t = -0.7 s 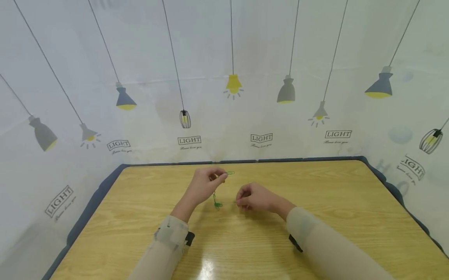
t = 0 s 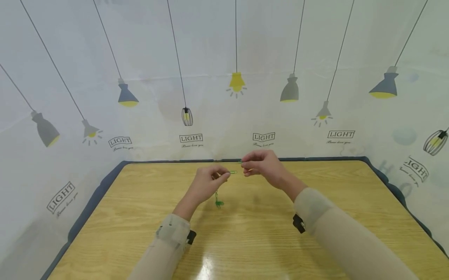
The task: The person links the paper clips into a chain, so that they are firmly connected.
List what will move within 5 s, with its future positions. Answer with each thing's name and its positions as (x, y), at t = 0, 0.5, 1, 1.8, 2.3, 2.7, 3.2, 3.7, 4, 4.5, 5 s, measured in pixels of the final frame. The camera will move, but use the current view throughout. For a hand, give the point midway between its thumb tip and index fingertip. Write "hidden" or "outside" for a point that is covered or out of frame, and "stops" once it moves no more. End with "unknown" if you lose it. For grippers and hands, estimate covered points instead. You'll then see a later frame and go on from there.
green paper clip chain: (217, 196) (218, 196) (218, 196) (218, 194) (225, 177) (238, 171) (248, 169) (248, 169) (262, 188) (273, 191) (257, 190)
left hand: (231, 173) (231, 173) (232, 174) (233, 173) (229, 174) (225, 175) (217, 174) (209, 172) (209, 171) (236, 173) (260, 174)
right hand: (242, 162) (237, 167) (241, 167) (245, 168) (254, 166) (266, 163) (278, 163) (285, 163) (283, 164) (272, 165) (260, 166)

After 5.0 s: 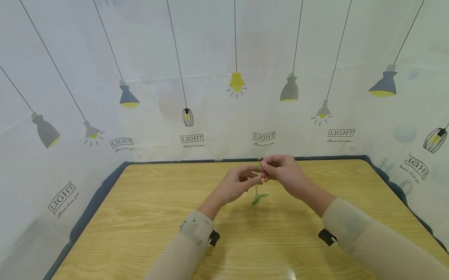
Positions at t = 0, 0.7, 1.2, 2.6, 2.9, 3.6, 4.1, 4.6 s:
green paper clip chain: (257, 189) (246, 176) (243, 173) (239, 175) (239, 180) (231, 187) (233, 182) (232, 182)
left hand: (260, 173) (239, 180) (221, 181) (205, 163) (205, 162) (224, 162) (229, 161) (233, 164)
right hand: (260, 165) (270, 161) (274, 158) (268, 164) (265, 164) (242, 163) (239, 166) (236, 171)

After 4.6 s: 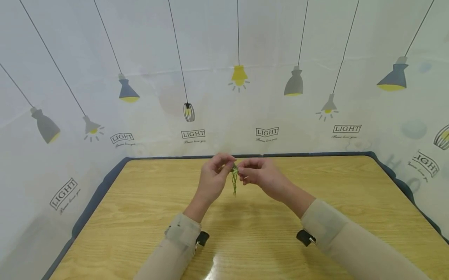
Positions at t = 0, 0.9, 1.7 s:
green paper clip chain: (234, 179) (242, 176) (249, 186)
left hand: (235, 161) (236, 165) (242, 179)
right hand: (239, 168) (251, 166) (252, 180)

